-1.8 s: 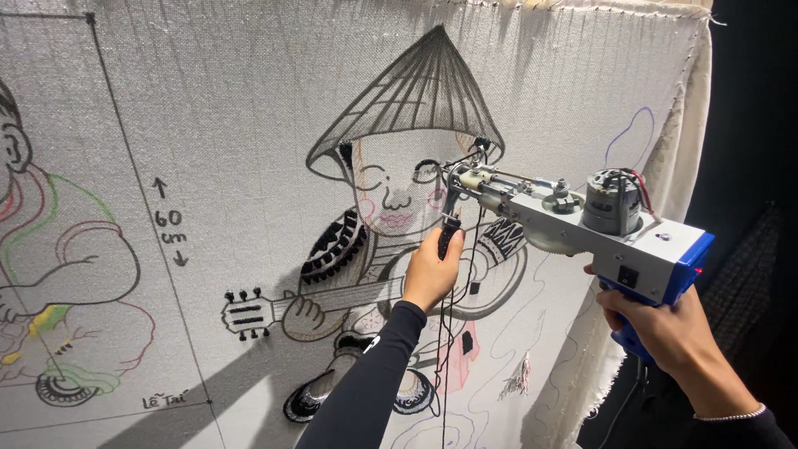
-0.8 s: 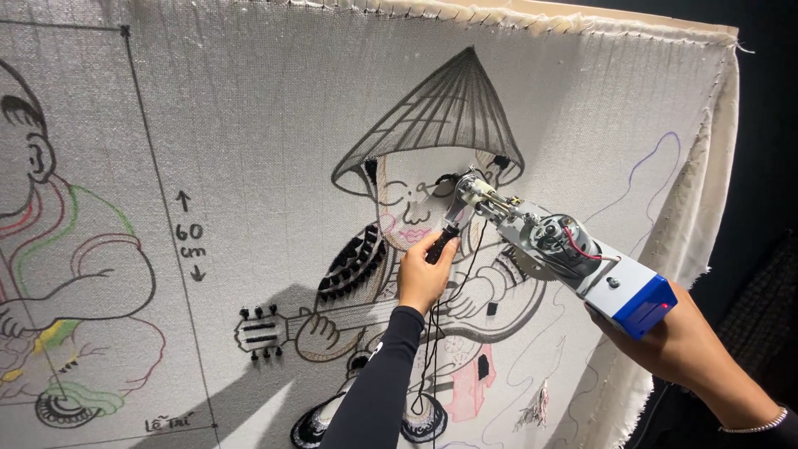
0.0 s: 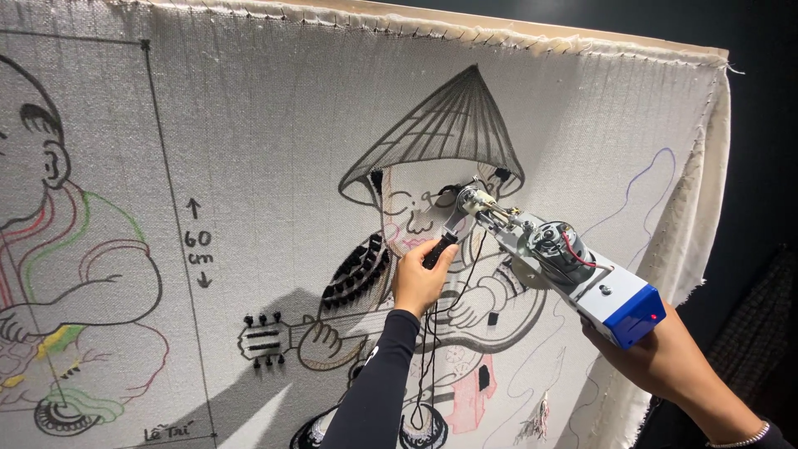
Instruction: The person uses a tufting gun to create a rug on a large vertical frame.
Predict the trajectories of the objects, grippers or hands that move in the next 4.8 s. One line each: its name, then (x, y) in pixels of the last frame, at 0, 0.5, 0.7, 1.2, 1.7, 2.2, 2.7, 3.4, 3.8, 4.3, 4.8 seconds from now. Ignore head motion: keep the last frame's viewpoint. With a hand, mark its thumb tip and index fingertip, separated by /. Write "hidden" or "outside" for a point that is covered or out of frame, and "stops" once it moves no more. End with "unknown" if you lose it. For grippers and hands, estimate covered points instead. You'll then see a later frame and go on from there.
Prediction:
silver and blue tufting gun: (555, 259) (553, 262) (550, 263) (546, 261) (543, 261) (547, 267) (634, 303) (690, 320) (647, 326) (542, 335) (447, 355)
black yarn strand: (429, 343) (434, 344) (444, 345) (437, 344) (439, 343) (442, 338) (496, 354) (529, 366) (517, 400) (441, 429) outside
left hand: (454, 248)/(447, 250) (453, 247)/(445, 250) (452, 248)/(445, 249) (450, 248)/(445, 244) (450, 247)/(447, 245) (450, 253)/(448, 252) (516, 287)/(505, 288) (557, 305)/(545, 308) (539, 324)/(531, 322) (443, 346)/(444, 346) (366, 383)/(368, 384)
right hand: (580, 326)/(583, 304) (578, 329)/(578, 306) (575, 327)/(574, 300) (587, 330)/(587, 316) (600, 337)/(600, 321) (604, 343)/(594, 310) (645, 367)/(654, 353) (695, 399)/(677, 352) (684, 391)/(642, 365) (613, 397)/(562, 375) (499, 263)/(496, 230)

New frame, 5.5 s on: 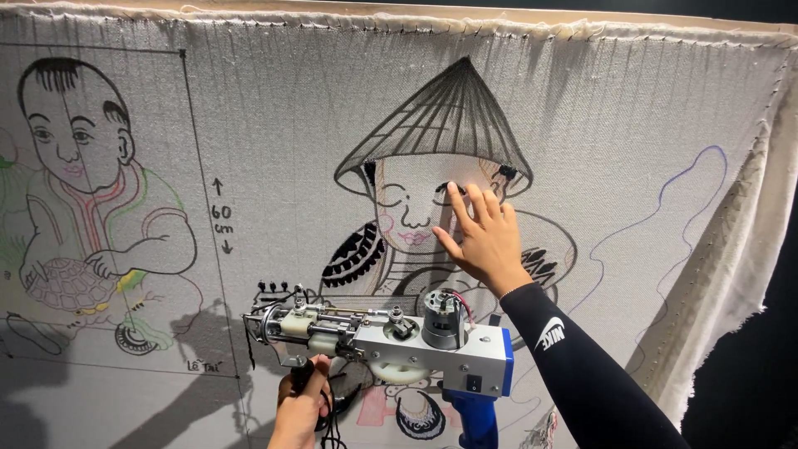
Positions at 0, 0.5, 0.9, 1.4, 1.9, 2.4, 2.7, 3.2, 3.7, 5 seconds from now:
silver and blue tufting gun: (405, 349) (408, 353) (412, 357) (418, 349) (474, 340) (567, 370) (572, 375) stops
black yarn strand: (332, 424) (337, 422) (338, 420) (342, 423) (379, 437) (438, 446) outside stops
left hand: (325, 360)/(330, 361) (330, 360)/(335, 363) (333, 362)/(337, 365) (338, 357)/(341, 360) (383, 349)/(389, 355) (452, 377)/(455, 380) (460, 383)/(461, 389) (461, 391)/(454, 400) (463, 383)/(463, 390) (467, 386)/(471, 390)
right hand: (436, 230)/(453, 185) (432, 234)/(442, 190) (432, 234)/(443, 191) (463, 259)/(468, 232) (541, 405)/(501, 378) (604, 431)/(575, 426) (609, 435)/(583, 429) (612, 433)/(582, 430) (610, 432)/(581, 431) (607, 438)/(583, 431)

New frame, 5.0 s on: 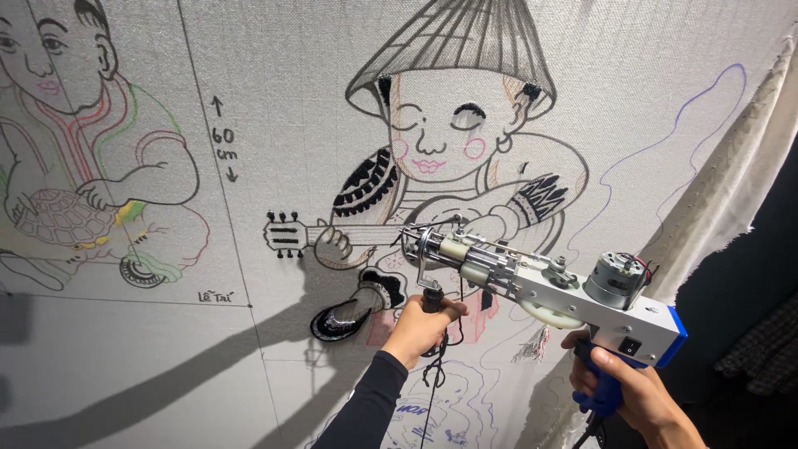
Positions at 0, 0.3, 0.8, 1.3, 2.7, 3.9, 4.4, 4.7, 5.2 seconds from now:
silver and blue tufting gun: (565, 297) (567, 296) (535, 298) (501, 315) (457, 311) (317, 389) (329, 394) (326, 390) (315, 397)
black yarn strand: (436, 368) (438, 367) (430, 358) (416, 372) (417, 351) (439, 376) (414, 377) (415, 382) (426, 360)
left hand: (461, 309)/(463, 312) (465, 310)/(461, 316) (444, 291)/(449, 292) (425, 293)/(428, 300) (395, 287)/(392, 297) (398, 311)/(417, 302) (404, 311)/(422, 301) (409, 311)/(425, 301) (421, 317)/(435, 312)
right hand: (594, 349)/(569, 344) (598, 349)/(571, 344) (619, 360)/(550, 339) outside/(410, 427) (586, 410)/(585, 426) (443, 341)/(440, 331) (418, 363)/(419, 361) (412, 357)/(410, 351) (448, 321)/(443, 314)

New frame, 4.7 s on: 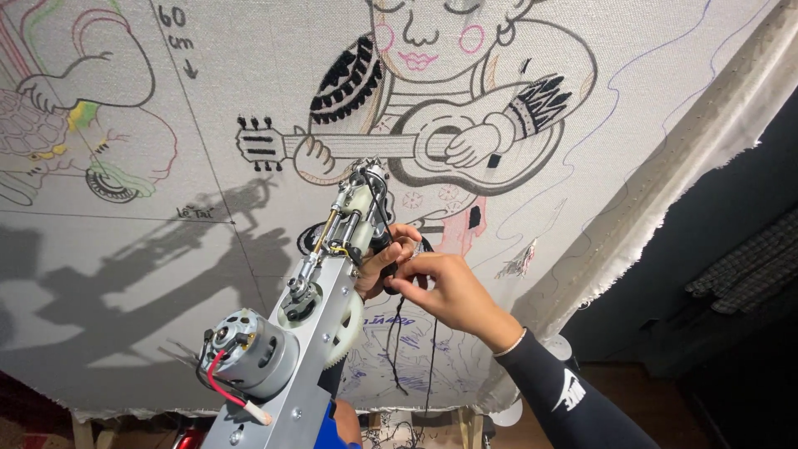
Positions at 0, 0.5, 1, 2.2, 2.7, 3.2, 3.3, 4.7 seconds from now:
silver and blue tufting gun: (308, 324) (296, 331) (271, 319) (230, 336) (258, 342) (285, 356) (281, 355) (243, 358)
black yarn strand: (399, 318) (412, 297) (430, 260) (448, 326) (415, 304) (406, 319) (395, 320) (414, 313)
left hand: (396, 247)/(414, 237) (409, 253)/(424, 248) (397, 254)/(399, 267) (367, 261)/(383, 250) (390, 267)/(389, 279) (402, 277)/(401, 294) (397, 275)/(391, 293) (378, 278)/(402, 261)
right hand: (397, 293)/(395, 286) (437, 255)/(432, 248) (485, 267)/(475, 264) (482, 255)/(472, 250) (452, 268)/(447, 264) (431, 272)/(426, 267) (441, 271)/(436, 267) (421, 272)/(419, 269)

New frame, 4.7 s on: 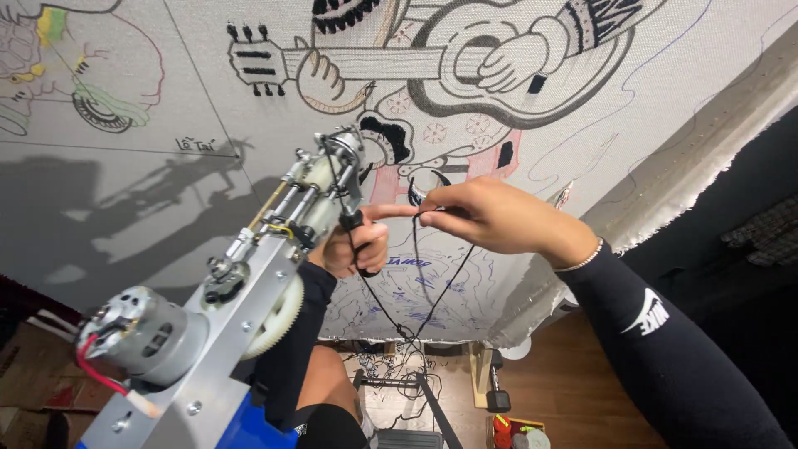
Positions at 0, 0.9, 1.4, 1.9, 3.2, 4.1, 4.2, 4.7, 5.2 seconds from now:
silver and blue tufting gun: (237, 306) (195, 330) (192, 328) (237, 332) (383, 265) (551, 237) (555, 238) (572, 223) (732, 116)
black yarn strand: (419, 268) (462, 222) (485, 201) (496, 263) (360, 326) (418, 292) (414, 296) (419, 276) (464, 226)
left hand: (382, 229)/(409, 211) (337, 237)/(328, 260) (329, 234)/(338, 221) (355, 245)/(362, 221) (349, 224)/(351, 218) (436, 222)/(433, 224) (439, 222)/(436, 226) (459, 214)/(449, 216) (551, 108)/(529, 104)
right hand: (427, 225)/(426, 221) (595, 204)/(598, 222) (676, 113)/(660, 138) (535, 186)/(526, 194) (501, 388)/(438, 317) (585, 292)/(551, 283) (591, 294)/(554, 283) (608, 295)/(566, 283) (721, 219)/(725, 198)

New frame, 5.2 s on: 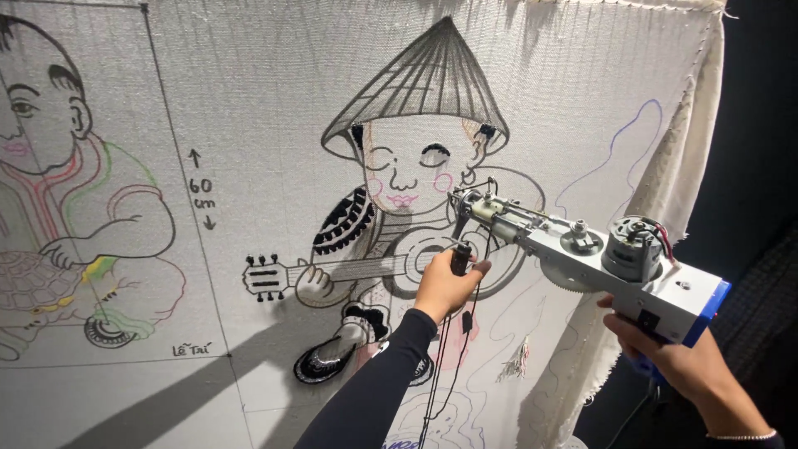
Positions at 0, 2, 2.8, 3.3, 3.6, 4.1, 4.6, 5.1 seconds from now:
silver and blue tufting gun: (586, 259) (563, 202) (558, 198) (552, 187) (539, 174) (535, 193) (554, 199) (550, 200)
black yarn strand: (449, 362) (434, 318) (435, 317) (438, 310) (440, 306) stops
left hand: (485, 267)/(470, 265) (479, 214)/(477, 217) (478, 214)/(477, 217) (479, 211)/(479, 214) (480, 207)/(479, 211) (481, 210)/(465, 216) (485, 213)/(466, 218) (481, 208)/(467, 211)

